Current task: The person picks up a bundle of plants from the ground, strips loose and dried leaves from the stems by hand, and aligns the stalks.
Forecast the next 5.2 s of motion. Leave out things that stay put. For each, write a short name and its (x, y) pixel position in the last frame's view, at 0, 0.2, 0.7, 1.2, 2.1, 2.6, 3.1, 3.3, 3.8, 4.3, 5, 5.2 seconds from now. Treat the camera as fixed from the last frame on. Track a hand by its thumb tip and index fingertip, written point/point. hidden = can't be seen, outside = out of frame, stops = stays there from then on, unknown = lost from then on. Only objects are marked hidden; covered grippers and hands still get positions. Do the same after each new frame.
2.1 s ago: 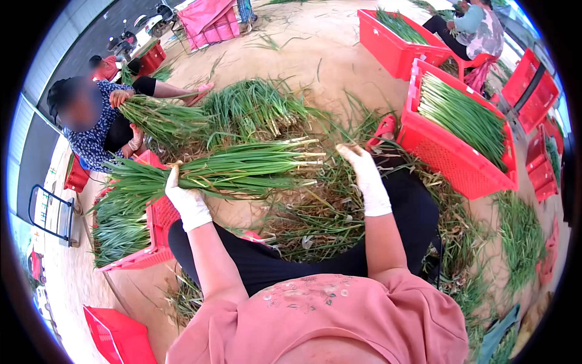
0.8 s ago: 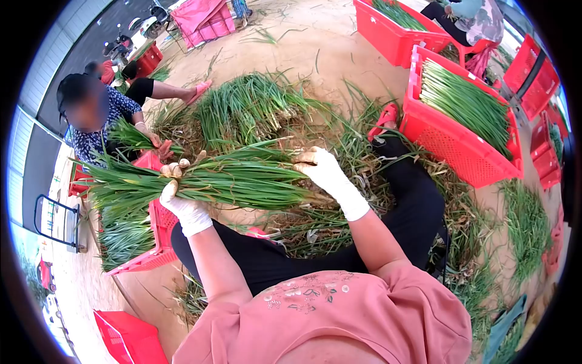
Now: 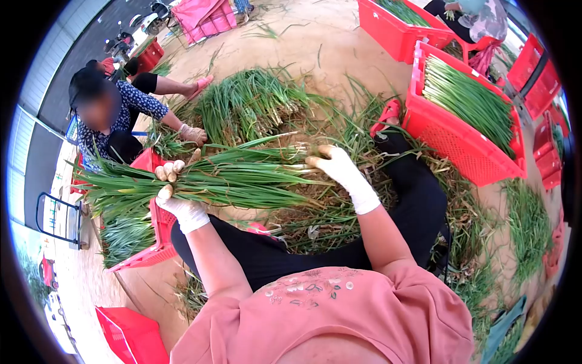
bundle of green garlic stalks: (202, 181) (204, 182) (201, 187) (200, 186) (200, 188) (199, 190) (202, 187) (204, 187) (202, 190) (209, 191) (219, 192) (217, 193)
left hand: (171, 190)/(164, 181) (178, 190)/(171, 180) (171, 196)/(163, 186) (177, 198)/(169, 189) (172, 195)/(166, 185) (155, 201)/(150, 192) (174, 195)/(166, 187) (176, 194)/(169, 184) (168, 202)/(162, 193) (185, 202)/(177, 191) (204, 205)/(196, 193) (193, 208)/(183, 196)
right hand: (313, 159)/(317, 151) (297, 168)/(302, 158) (361, 147)/(359, 147) (285, 174)/(285, 170) (302, 176)/(300, 175) (387, 148)/(389, 144) (291, 178)/(293, 170) (296, 176)/(298, 167) (308, 157)/(313, 155) (301, 163)/(297, 161) (310, 152)/(307, 149) (329, 143)/(324, 141)

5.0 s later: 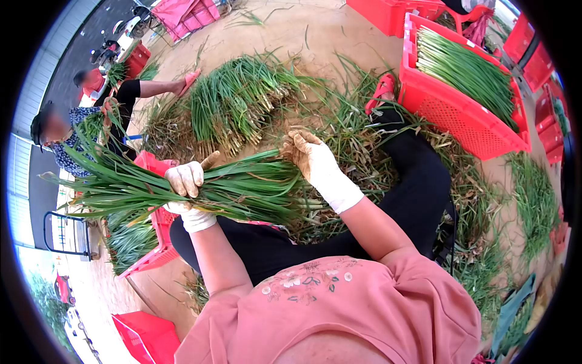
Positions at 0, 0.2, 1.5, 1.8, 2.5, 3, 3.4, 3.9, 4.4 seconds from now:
bundle of green garlic stalks: (205, 189) (202, 191) (184, 189) (184, 193) (186, 190) (189, 194) (189, 193) (194, 192) (197, 190)
left hand: (188, 205)/(180, 195) (179, 210)/(169, 199) (145, 213)/(139, 206) (152, 212)/(146, 203) (149, 214)/(145, 204) (158, 214)/(154, 203) (157, 216)/(153, 205) (167, 213)/(160, 201) (171, 212)/(163, 200)
right hand: (298, 136)/(294, 133) (318, 125)/(312, 123) (340, 127)/(344, 119) (331, 129)/(334, 131) (309, 136)/(311, 135) (304, 146)/(300, 135) (367, 119)/(365, 117) (306, 139)/(307, 133) (303, 146)/(298, 146)

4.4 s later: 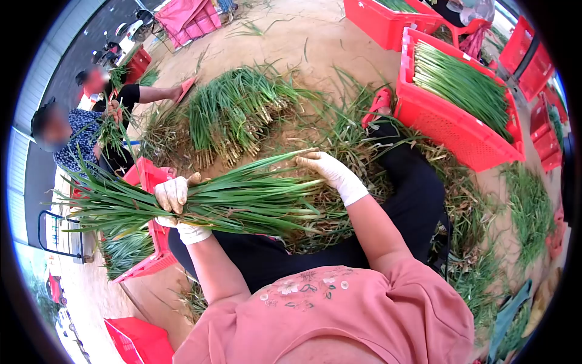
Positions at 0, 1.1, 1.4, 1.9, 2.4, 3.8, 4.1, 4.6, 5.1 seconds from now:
bundle of green garlic stalks: (198, 200) (195, 208) (203, 207) (192, 208) (192, 206) (185, 197) (185, 193) (185, 196) (192, 190)
left hand: (173, 221)/(164, 208) (175, 229)/(168, 218) (184, 225)/(177, 215) (161, 227)/(155, 218) (162, 222)/(156, 212) (138, 225)/(132, 212) (131, 221)/(126, 210) (139, 214)/(136, 204) (166, 203)/(160, 192)
right hand: (302, 159)/(296, 159) (270, 176)/(269, 176) (270, 167)/(268, 172) (370, 138)/(376, 132) (310, 153)/(309, 155) (367, 149)/(371, 144) (298, 168)/(289, 161) (310, 162)/(308, 167) (281, 170)/(281, 171)

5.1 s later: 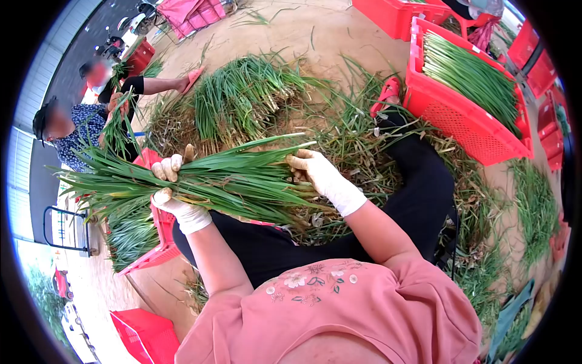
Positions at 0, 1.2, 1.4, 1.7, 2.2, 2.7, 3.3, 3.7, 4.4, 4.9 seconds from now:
bundle of green garlic stalks: (196, 180) (198, 184) (197, 187) (188, 192) (195, 186) (192, 188) (195, 187) (187, 186) (188, 180) (186, 179)
left hand: (169, 194)/(162, 183) (172, 189)/(166, 180) (164, 190)/(161, 180) (153, 197)/(150, 192) (162, 192)/(160, 187) (157, 196)/(155, 190) (156, 195)/(157, 188) (145, 201)/(142, 194) (144, 197)/(139, 185) (138, 195)/(132, 185)
right hand: (289, 159)/(288, 159) (292, 177)/(292, 174) (305, 172)/(303, 169) (339, 140)/(336, 142) (297, 162)/(293, 165) (302, 160)/(299, 161) (303, 159)/(300, 158) (337, 152)/(340, 147) (299, 163)/(300, 160) (301, 155)/(299, 156)

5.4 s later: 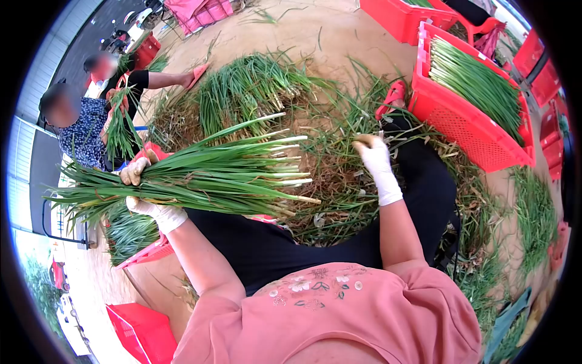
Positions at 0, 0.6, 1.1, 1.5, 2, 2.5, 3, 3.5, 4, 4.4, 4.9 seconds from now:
bundle of green garlic stalks: (182, 179) (192, 179) (198, 177) (195, 181) (203, 170) (201, 171) (198, 172) (199, 174) (195, 175) (198, 170) (206, 173)
left hand: (136, 198)/(129, 188) (149, 198)/(143, 185) (172, 192)/(164, 177) (170, 194)/(162, 179) (216, 185)/(209, 164) (171, 177)/(165, 163) (179, 176)/(174, 160) (190, 175)/(184, 158) (170, 166)/(168, 153) (169, 163)/(171, 150) (177, 159)/(180, 150)
right hand: (355, 148)/(358, 143) (308, 156)/(304, 155) (298, 168)/(295, 170) (291, 166)/(288, 165) (294, 153)/(286, 152) (304, 177)/(301, 168) (299, 159)/(293, 158) (339, 151)/(330, 148) (408, 140)/(402, 137) (290, 161)/(287, 157) (304, 167)/(302, 168)

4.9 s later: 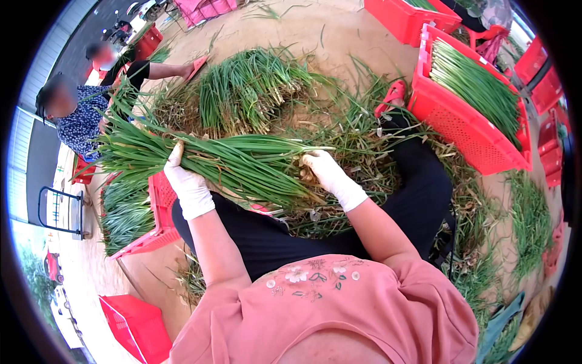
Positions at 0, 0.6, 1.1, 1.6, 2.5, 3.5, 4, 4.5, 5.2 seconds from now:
bundle of green garlic stalks: (206, 160) (195, 165) (198, 165) (202, 160) (205, 163) (199, 165) (177, 166) (188, 173) (200, 167)
left hand: (177, 145)/(180, 136) (148, 160)/(155, 151) (160, 158)/(167, 150) (166, 151)/(174, 143) (174, 153)/(178, 147) (185, 152)/(187, 147) (134, 167)/(138, 157) (152, 169)/(157, 160) (159, 160)/(166, 152)
right hand: (303, 159)/(300, 160) (362, 130)/(361, 128) (357, 116)/(349, 118) (295, 147)/(294, 154) (290, 163)/(289, 167) (461, 65)/(456, 61) (293, 149)/(299, 151) (319, 151)/(312, 161) (287, 167)/(287, 164)

